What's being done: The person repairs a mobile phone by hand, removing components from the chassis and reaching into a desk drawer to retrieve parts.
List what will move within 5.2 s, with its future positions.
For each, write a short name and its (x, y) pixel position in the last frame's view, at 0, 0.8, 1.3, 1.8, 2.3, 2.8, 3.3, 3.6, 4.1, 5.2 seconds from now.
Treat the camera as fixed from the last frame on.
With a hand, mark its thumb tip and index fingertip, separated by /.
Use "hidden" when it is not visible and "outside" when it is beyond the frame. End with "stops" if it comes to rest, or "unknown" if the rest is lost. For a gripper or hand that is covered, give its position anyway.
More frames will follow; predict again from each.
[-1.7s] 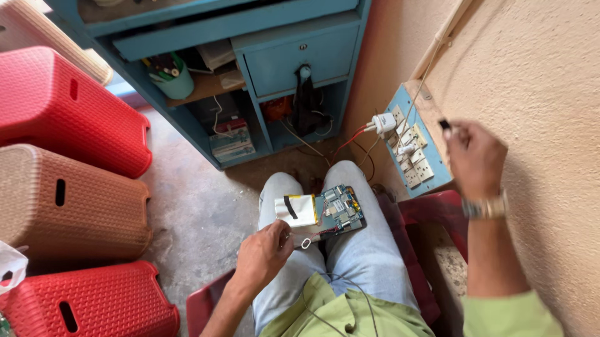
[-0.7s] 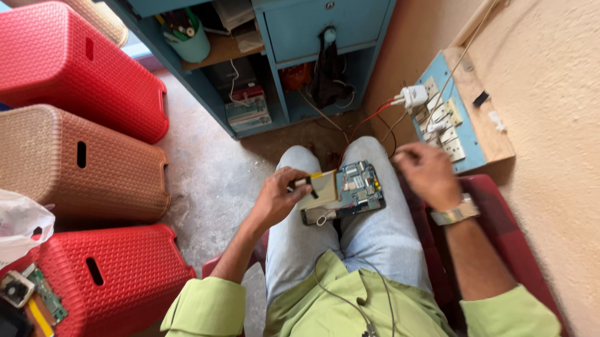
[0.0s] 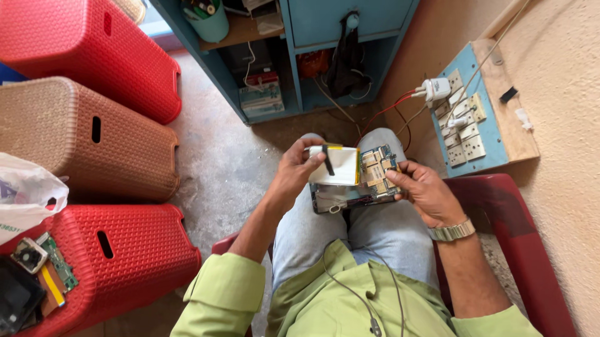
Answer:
left hand: (323, 155)/(323, 144) (326, 169)/(320, 139) (304, 207)/(306, 196) (303, 208)/(304, 201) (317, 208)/(316, 204) (313, 215)/(316, 208) (314, 211)/(316, 203) (318, 211)/(320, 204) (327, 220)/(323, 217) (328, 222)/(326, 220)
right hand: (392, 175)/(388, 172) (390, 185)/(389, 179) (354, 200)/(357, 191) (323, 209)/(327, 204) (326, 204)/(329, 198) (483, 94)/(490, 97) (418, 81)/(438, 51) outside outside outside

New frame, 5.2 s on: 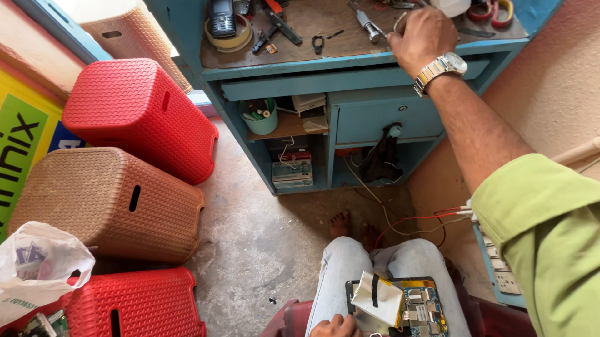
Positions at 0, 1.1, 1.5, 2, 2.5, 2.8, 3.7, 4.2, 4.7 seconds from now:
thin metal pry tool: (376, 28) (401, 4) (413, 103) (428, 286) (400, 309) (386, 316) (381, 309) (401, 322) (421, 330)
left hand: (353, 330)/(350, 328) (353, 329)/(347, 327) (352, 326)/(348, 322) outside/(356, 320) outside outside outside/(351, 333) outside (346, 329)/(342, 312)
right hand: (391, 36)/(410, 35) (414, 4)/(415, 3) (425, 154)/(411, 157) (389, 302)/(390, 295) (365, 315)/(363, 313) (361, 319)/(362, 315) (362, 314)/(362, 311) (365, 323)/(366, 320) (382, 320)/(381, 315)

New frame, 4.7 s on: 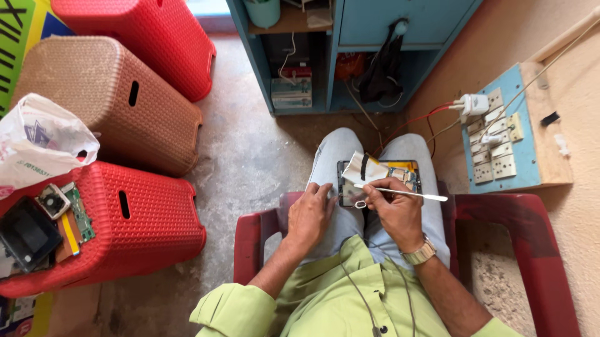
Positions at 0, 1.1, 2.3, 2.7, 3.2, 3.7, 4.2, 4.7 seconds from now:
flat silver battery with yellow edge: (366, 170) (366, 170) (366, 170) (366, 170) (371, 177) (370, 174) (368, 196) (370, 211)
blue circuit board with metal shields: (403, 180) (403, 180) (403, 180) (399, 185) (396, 190) (404, 176) (402, 192) (403, 202)
thin metal pry tool: (401, 193) (371, 208) (372, 217) (429, 169) (413, 189) (435, 199) (427, 197) (433, 220)
left hand: (335, 200)/(332, 189) (336, 209)/(337, 203) (336, 204)/(335, 199) (341, 200)/(340, 198) (362, 195)/(361, 165) (358, 177)/(360, 156) (358, 196)/(360, 190) (363, 210)/(365, 200)
right hand: (367, 188)/(367, 187) (348, 203)/(352, 198) (350, 205)/(352, 199) (400, 159)/(390, 158) (394, 181)/(403, 167) (414, 183)/(423, 167) (408, 196)/(424, 180) (413, 208)/(419, 200)

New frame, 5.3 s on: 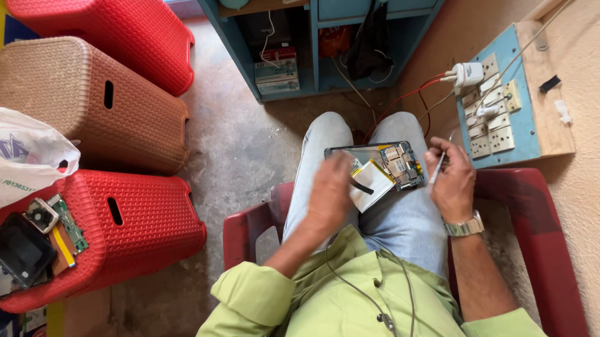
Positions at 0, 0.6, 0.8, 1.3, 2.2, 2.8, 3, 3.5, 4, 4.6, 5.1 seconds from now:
black device chassis: (369, 168) (369, 168) (371, 177) (374, 170) (380, 175) (375, 153) (371, 156) stops
thin metal pry tool: (439, 165) (394, 135) (399, 85) outside outside outside outside hidden hidden hidden hidden
small silver screwdriver: hidden hidden hidden hidden hidden outside outside (348, 148) (341, 147) (335, 148) (333, 148)
left hand: (339, 178)/(344, 155) (310, 179)/(307, 166) (330, 180)/(328, 153) (336, 175)/(332, 154) (338, 188)/(335, 161) (334, 159)/(330, 134) (330, 169)/(326, 136) (332, 178)/(322, 138) (336, 181)/(316, 139) (337, 181)/(324, 137) (337, 180)/(325, 136)
right hand: (424, 154)/(432, 143) (393, 157)/(390, 179) (408, 114)/(400, 117) outside outside outside outside/(382, 0) (350, 158)/(352, 148) (341, 158)/(344, 151) (340, 159)/(338, 150) (339, 161)/(336, 152)

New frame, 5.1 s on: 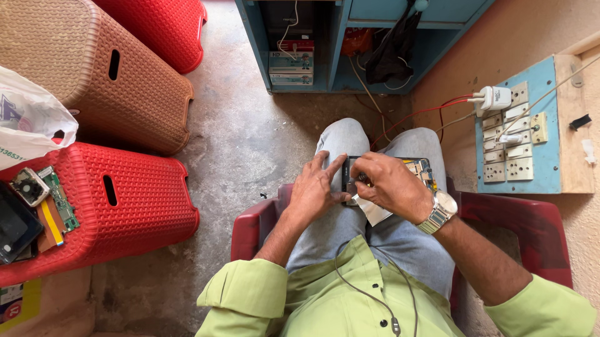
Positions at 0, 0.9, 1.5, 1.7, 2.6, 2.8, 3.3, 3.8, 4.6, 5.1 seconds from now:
black device chassis: (386, 181) (386, 183) (385, 184) (384, 185) (383, 187) (384, 186) (383, 189) (381, 184) (379, 192) (379, 192)
small silver screwdriver: (362, 179) hidden hidden hidden hidden hidden (381, 179) (389, 177) (420, 183) (405, 221)
left hand: (349, 201)/(344, 153) (348, 200)/(343, 158) (347, 201)/(344, 156) (348, 204)/(342, 157) (340, 199)/(344, 160) (341, 198)/(343, 157) (356, 188)/(356, 181) (358, 189)/(361, 183) (353, 131)/(353, 127) unknown
right hand: (358, 186)/(357, 176) (352, 189)/(349, 181) (345, 190)/(356, 182) (346, 191)/(358, 185) (352, 193)/(353, 174) (362, 187)/(356, 177) (380, 189)/(377, 175) (387, 186)/(384, 173) (416, 190)/(407, 177) (411, 222)/(401, 216)

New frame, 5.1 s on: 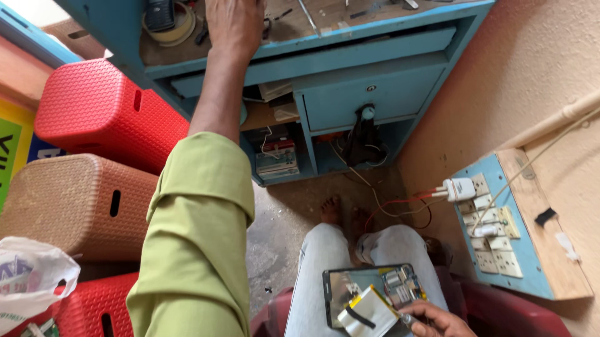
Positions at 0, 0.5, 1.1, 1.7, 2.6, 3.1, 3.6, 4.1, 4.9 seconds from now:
blue circuit board with metal shields: (402, 287) (402, 287) (402, 287) (402, 312) outside outside outside outside hidden
small silver screwdriver: (409, 320) (422, 298) (423, 305) (429, 290) (419, 289) (352, 275) (350, 273) (361, 261) (340, 268)
right hand: (415, 322)/(404, 313) (422, 308)/(414, 299) (424, 315)/(422, 301) (399, 300)/(426, 280) (411, 293)/(416, 271) (352, 280)/(355, 267) (348, 273)/(352, 262) (355, 265)/(359, 249) (338, 269)/(340, 255)

